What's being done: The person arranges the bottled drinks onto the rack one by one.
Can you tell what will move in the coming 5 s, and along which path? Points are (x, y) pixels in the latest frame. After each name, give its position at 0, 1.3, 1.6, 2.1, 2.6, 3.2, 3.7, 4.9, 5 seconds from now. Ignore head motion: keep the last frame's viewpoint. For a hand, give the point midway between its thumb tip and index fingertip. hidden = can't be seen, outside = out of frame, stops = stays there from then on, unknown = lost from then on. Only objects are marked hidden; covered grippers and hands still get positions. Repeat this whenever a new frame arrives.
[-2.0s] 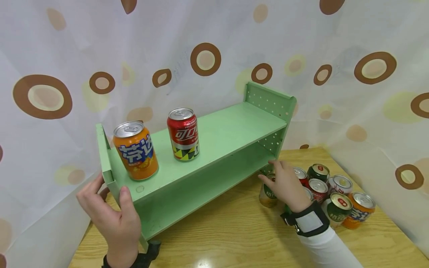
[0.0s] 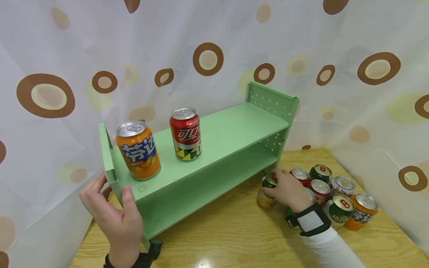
dark green and yellow kvass can: (268, 191) (276, 161) (276, 148) (266, 133) (250, 124) (241, 127) (238, 125) (228, 122) (227, 122)
right hand: (269, 179) (275, 146) (275, 134) (265, 119) (248, 110) (240, 112) (236, 112) (227, 111) (226, 111)

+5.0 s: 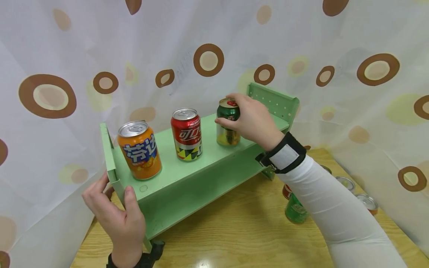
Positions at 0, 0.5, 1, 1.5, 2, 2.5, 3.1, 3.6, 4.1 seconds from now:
right hand: (227, 111) (225, 110) (233, 112) (233, 115) (230, 116) (229, 116) (228, 115) (226, 116) (234, 119)

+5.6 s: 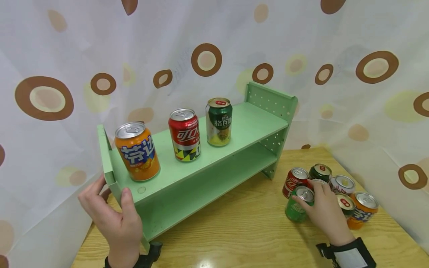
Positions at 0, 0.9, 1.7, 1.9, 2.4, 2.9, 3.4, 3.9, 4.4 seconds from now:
bright green Sprite can: (299, 204) (297, 203) (294, 204) (294, 204) (296, 202) (298, 185) (297, 166) (294, 144) (289, 127)
right hand: (303, 186) (300, 196) (298, 196) (298, 195) (298, 190) (298, 172) (296, 151) (293, 130) (288, 114)

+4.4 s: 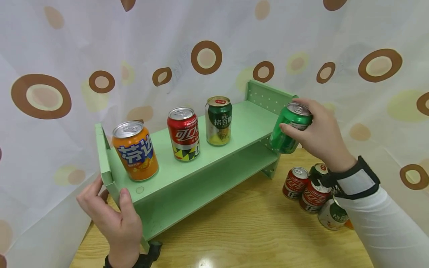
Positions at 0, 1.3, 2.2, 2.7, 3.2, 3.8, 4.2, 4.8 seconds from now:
bright green Sprite can: (290, 129) (263, 117) (258, 117) (255, 115) (252, 114) (248, 113) stops
right hand: (289, 113) (262, 103) (258, 103) (258, 101) (254, 101) (251, 101) (251, 100) (254, 111)

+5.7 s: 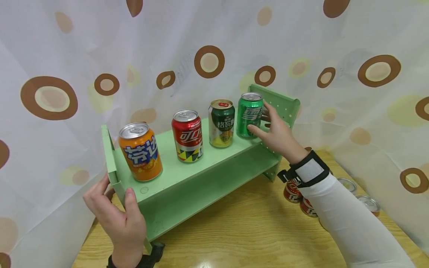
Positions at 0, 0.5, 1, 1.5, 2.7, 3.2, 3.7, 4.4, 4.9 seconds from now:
red Coca-Cola can: (308, 207) (308, 207) (308, 207) (308, 207) (311, 198) (312, 198) (312, 196) (317, 182) (313, 165)
right hand: (260, 114) (300, 131) (317, 166) (317, 182) (316, 191) (316, 192) (315, 188) (318, 173) (317, 156)

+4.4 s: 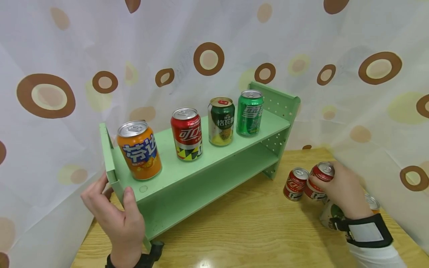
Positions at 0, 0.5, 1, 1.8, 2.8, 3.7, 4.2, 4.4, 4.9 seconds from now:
red Coca-Cola can: (319, 182) (318, 165) (307, 144) (292, 116) (281, 112) (275, 110) (273, 108) stops
right hand: (318, 171) (317, 154) (307, 131) (291, 102) (282, 97) (276, 96) stops

